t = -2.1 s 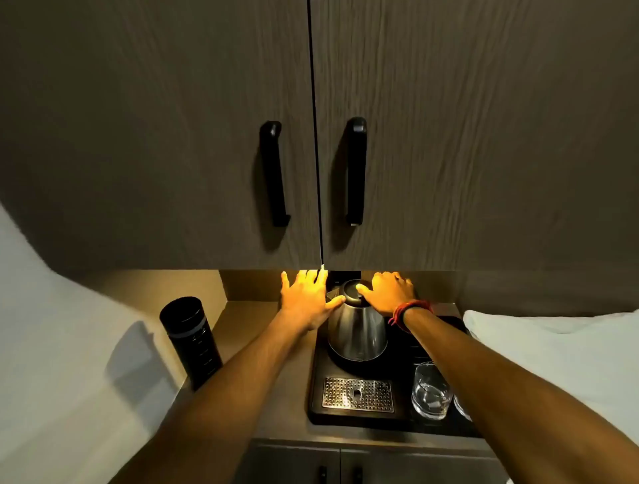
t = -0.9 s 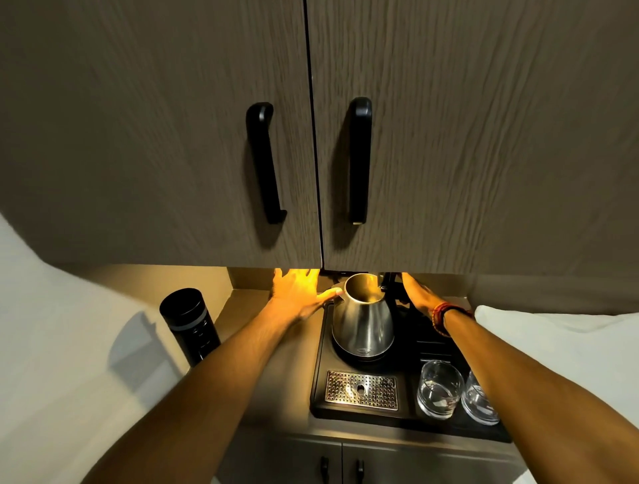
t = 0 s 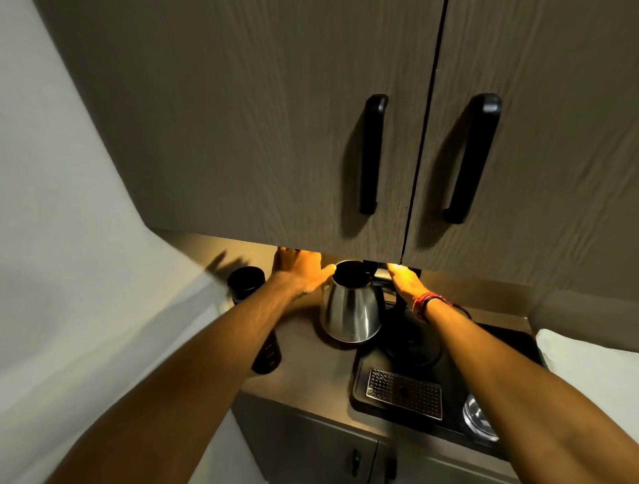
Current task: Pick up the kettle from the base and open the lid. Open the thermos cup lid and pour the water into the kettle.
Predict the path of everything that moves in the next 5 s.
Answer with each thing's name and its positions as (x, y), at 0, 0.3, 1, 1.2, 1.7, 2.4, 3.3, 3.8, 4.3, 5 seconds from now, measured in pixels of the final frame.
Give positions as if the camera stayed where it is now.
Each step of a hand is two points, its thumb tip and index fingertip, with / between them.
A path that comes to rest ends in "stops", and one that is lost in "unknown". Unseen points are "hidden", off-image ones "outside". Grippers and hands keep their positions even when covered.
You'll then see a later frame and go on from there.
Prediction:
stainless steel electric kettle: (351, 306) (322, 322) (317, 327) stops
black thermos cup: (257, 325) (257, 325) (257, 325) (257, 325) (257, 325) (257, 325) (252, 328) (258, 331) (251, 319) (251, 313)
round black thermos lid: (246, 280) (246, 280) (250, 277) (250, 277) (261, 258) (323, 386) (317, 382) stops
left hand: (331, 264)/(310, 265) (304, 271)/(285, 257) (258, 298)/(263, 269) (265, 286)/(249, 264) (277, 270)/(248, 246) (317, 408)/(325, 365) (275, 318)/(247, 298) (289, 320)/(266, 294) (292, 320)/(275, 286) (292, 314)/(279, 281)
right hand: (383, 268)/(382, 282) (358, 291)/(354, 297) (342, 282)/(359, 266) (341, 282)/(361, 266) (341, 283)/(364, 269) (342, 286)/(360, 273) (342, 286)/(352, 267) (342, 284)/(353, 265) stops

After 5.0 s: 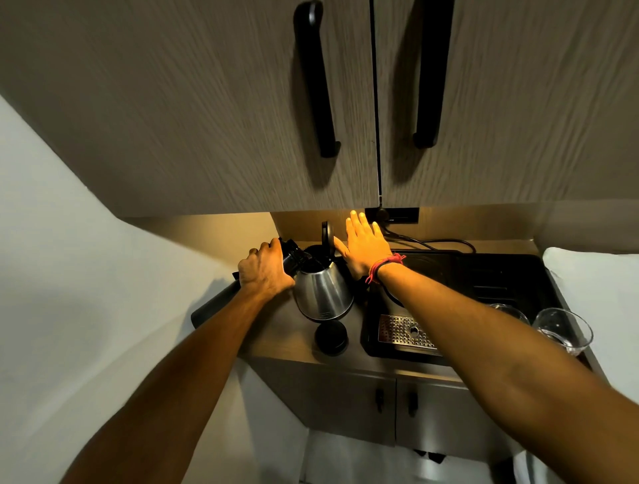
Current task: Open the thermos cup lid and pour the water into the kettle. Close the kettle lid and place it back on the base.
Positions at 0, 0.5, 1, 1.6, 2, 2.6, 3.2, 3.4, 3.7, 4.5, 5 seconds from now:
black thermos cup: (250, 284) (247, 286) (248, 284) (276, 290) (271, 293) (267, 287) stops
round black thermos lid: (330, 337) (330, 337) (330, 337) (330, 337) (330, 337) (330, 337) (330, 337) (330, 337) (330, 336) (257, 250) (250, 253)
left hand: (292, 279)/(273, 249) (286, 282)/(272, 251) (289, 279)/(272, 249) (302, 269)/(273, 251) (288, 282)/(253, 265) (318, 264)/(304, 229) (322, 288)/(305, 247) (316, 304)/(307, 267) (310, 347)/(305, 309) (270, 316)/(241, 301) (267, 308)/(243, 296)
right hand: (336, 238)/(351, 218) (336, 239)/(351, 219) (336, 240)/(351, 219) (335, 240)/(345, 224) (317, 243)/(322, 230) (314, 268)/(313, 240) (318, 269)/(316, 246) (328, 304)/(327, 282) (327, 356)/(329, 319) (246, 270)/(255, 231) (240, 273)/(249, 235)

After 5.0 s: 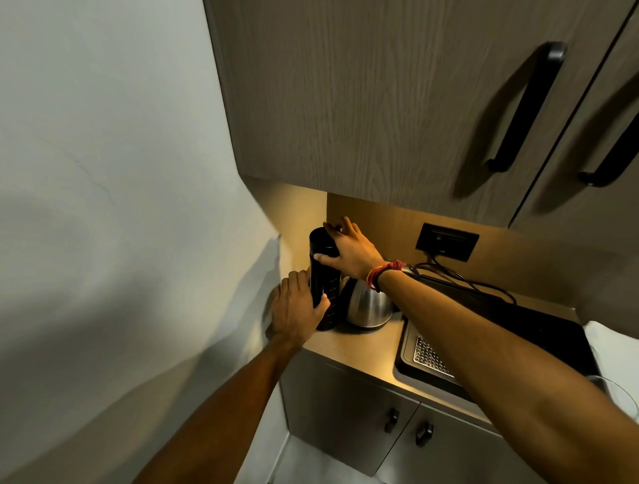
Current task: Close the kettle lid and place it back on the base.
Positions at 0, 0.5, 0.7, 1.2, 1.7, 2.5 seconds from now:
stainless steel electric kettle: (369, 298) (369, 298) (373, 293) (369, 294) (416, 276) (467, 299)
left hand: (326, 296)/(305, 279) (371, 306)/(362, 294) (392, 294)/(378, 261) (393, 296)/(377, 250) (452, 272)/(429, 242) (506, 302)/(483, 249)
right hand: (316, 256)/(328, 225) (366, 279)/(383, 231) (399, 289)/(402, 254) (405, 277)/(408, 269) (469, 260)/(469, 268) (523, 294)/(541, 266)

